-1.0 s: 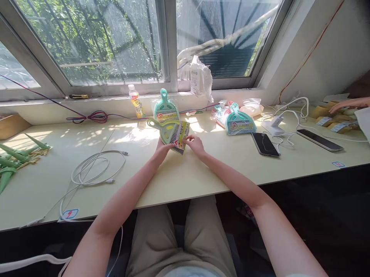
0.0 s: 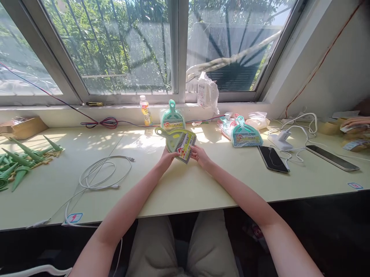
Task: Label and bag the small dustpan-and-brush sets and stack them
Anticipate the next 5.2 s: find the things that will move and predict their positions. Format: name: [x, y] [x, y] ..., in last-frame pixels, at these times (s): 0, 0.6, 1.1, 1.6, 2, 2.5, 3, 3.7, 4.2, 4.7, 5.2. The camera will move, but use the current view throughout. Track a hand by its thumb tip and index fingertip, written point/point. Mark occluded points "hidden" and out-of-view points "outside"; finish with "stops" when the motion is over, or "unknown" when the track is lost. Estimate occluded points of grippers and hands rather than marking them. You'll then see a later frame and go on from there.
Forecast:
lime green dustpan-and-brush set: [179, 142] [186, 140] [185, 147] [182, 150] [182, 151] [182, 149] [181, 144] [186, 145] [178, 148] [187, 140] [181, 140]
colorful paper label: [186, 146] [193, 142] [191, 148] [189, 150] [189, 151] [188, 149] [187, 146] [191, 147] [185, 150] [192, 143] [188, 144]
clear plastic bag: [149, 141] [149, 141] [151, 142] [151, 144] [151, 145] [156, 137] [154, 132] [173, 138] [166, 139] [174, 128] [175, 129]
left hand: [182, 153]/[178, 141] [165, 143]/[162, 137] [165, 147]/[160, 151] [162, 152]/[163, 144] [155, 152]/[159, 147] [157, 145]/[163, 141] [159, 138]/[144, 134] [172, 144]/[173, 140] [161, 140]/[165, 141] [175, 147]/[179, 144] [172, 144]/[174, 141]
right hand: [188, 147]/[188, 146] [193, 145]/[195, 143] [192, 150]/[193, 147] [191, 152]/[191, 149] [191, 153]/[190, 149] [190, 151]/[189, 148] [188, 150]/[190, 147] [191, 150]/[192, 148] [186, 152]/[189, 149] [192, 147]/[195, 144] [188, 147]/[192, 144]

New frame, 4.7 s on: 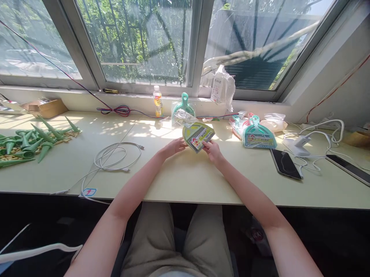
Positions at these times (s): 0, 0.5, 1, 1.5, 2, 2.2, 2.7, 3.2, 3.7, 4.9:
lime green dustpan-and-brush set: [197, 134] [191, 133] [191, 133] [192, 132] [193, 130] [195, 131] [200, 127] [196, 134] [196, 131] [189, 131]
colorful paper label: [201, 138] [197, 138] [198, 138] [199, 137] [199, 136] [200, 137] [204, 135] [198, 140] [199, 138] [192, 139]
clear plastic bag: [187, 120] [187, 120] [189, 124] [192, 124] [194, 124] [196, 125] [200, 124] [197, 133] [197, 131] [189, 132]
left hand: [184, 139]/[188, 136] [182, 136]/[184, 133] [189, 140]/[192, 137] [191, 139]/[193, 137] [193, 143]/[194, 137] [196, 144]/[196, 139] [195, 141]/[194, 139] [195, 144]/[192, 141] [197, 144]/[197, 142] [188, 141]/[189, 140]
right hand: [202, 141]/[205, 139] [197, 141]/[202, 138] [198, 140]/[201, 138] [198, 140]/[202, 138] [198, 140]/[202, 137] [199, 140]/[203, 138] [202, 138]/[208, 137] [201, 140]/[206, 139] [199, 139]/[205, 138] [190, 139]/[197, 138]

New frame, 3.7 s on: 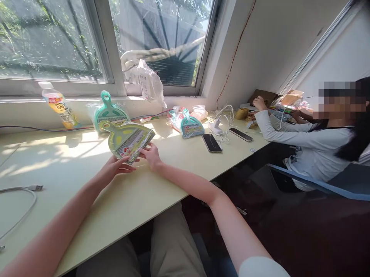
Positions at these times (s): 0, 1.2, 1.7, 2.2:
lime green dustpan-and-brush set: [128, 140] [119, 143] [99, 142] [109, 156]
colorful paper label: [135, 147] [126, 150] [104, 149] [113, 158]
clear plastic bag: [129, 140] [121, 144] [102, 147] [112, 156]
left hand: [131, 156]/[134, 153] [119, 156]/[123, 153] [91, 157]/[93, 150] [101, 165]/[105, 160]
right hand: [135, 148]/[143, 144] [125, 151]/[135, 147] [139, 147]/[136, 139] [132, 148]/[131, 150]

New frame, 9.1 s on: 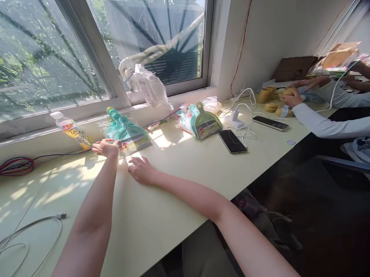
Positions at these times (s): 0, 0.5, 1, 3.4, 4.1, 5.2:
teal dustpan: [129, 137] [132, 145] [117, 162] [135, 160] [129, 168] [144, 178]
small teal brush: [131, 138] [133, 146] [120, 162] [137, 159] [133, 168] [146, 180]
colorful paper label: [134, 143] [139, 152] [120, 175] [132, 168] [144, 166] [181, 162]
clear plastic bag: [128, 139] [131, 147] [117, 169] [63, 185] [82, 181] [82, 181]
left hand: [119, 139]/[113, 141] [117, 150]/[105, 148] [108, 176]/[110, 167] [82, 185]/[63, 184] [108, 167]/[115, 162] [128, 169]/[135, 164]
right hand: [129, 171]/[130, 172] [135, 162]/[124, 155] [131, 175]/[115, 180] [144, 158]/[147, 151] [155, 157]/[154, 155] [137, 168]/[143, 160]

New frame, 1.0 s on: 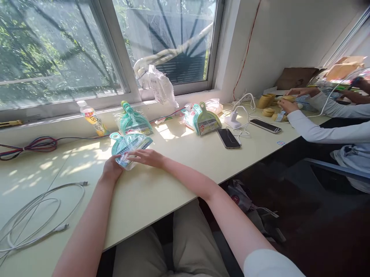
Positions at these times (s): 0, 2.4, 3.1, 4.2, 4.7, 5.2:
teal dustpan: [130, 145] [144, 146] [139, 151] [151, 160] [155, 161] [139, 149]
small teal brush: [132, 145] [145, 146] [142, 151] [153, 162] [159, 157] [176, 136]
colorful paper label: [136, 150] [144, 147] [153, 148] [184, 143] stops
clear plastic bag: [130, 150] [86, 159] [102, 156] stops
left hand: [122, 156]/[123, 149] [100, 162]/[86, 158] [123, 148]/[128, 145] [140, 150]/[144, 148] [142, 148]/[148, 148] [121, 148]/[128, 150]
right hand: [140, 157]/[128, 159] [151, 145]/[154, 140] [161, 145]/[160, 143] [146, 151]/[151, 146] [149, 148]/[153, 150] [172, 129]/[173, 130]

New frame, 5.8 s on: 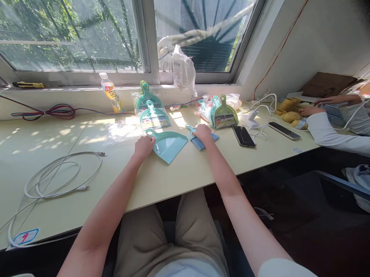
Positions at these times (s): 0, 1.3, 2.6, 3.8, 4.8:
teal dustpan: [169, 145] [177, 141] [162, 134] [160, 127] [160, 129]
small teal brush: [201, 138] [177, 140] [165, 135] [163, 127] [163, 130]
colorful paper label: [207, 130] [207, 130] [200, 130] [187, 136] [187, 140]
left hand: [156, 138]/[152, 146] [157, 141]/[164, 140] [160, 135]/[158, 133] [161, 136]/[154, 128] [161, 137]/[156, 131]
right hand: [194, 133]/[197, 131] [171, 138]/[167, 135] [191, 128]/[192, 122] [185, 140]/[183, 133] [186, 142]/[185, 136]

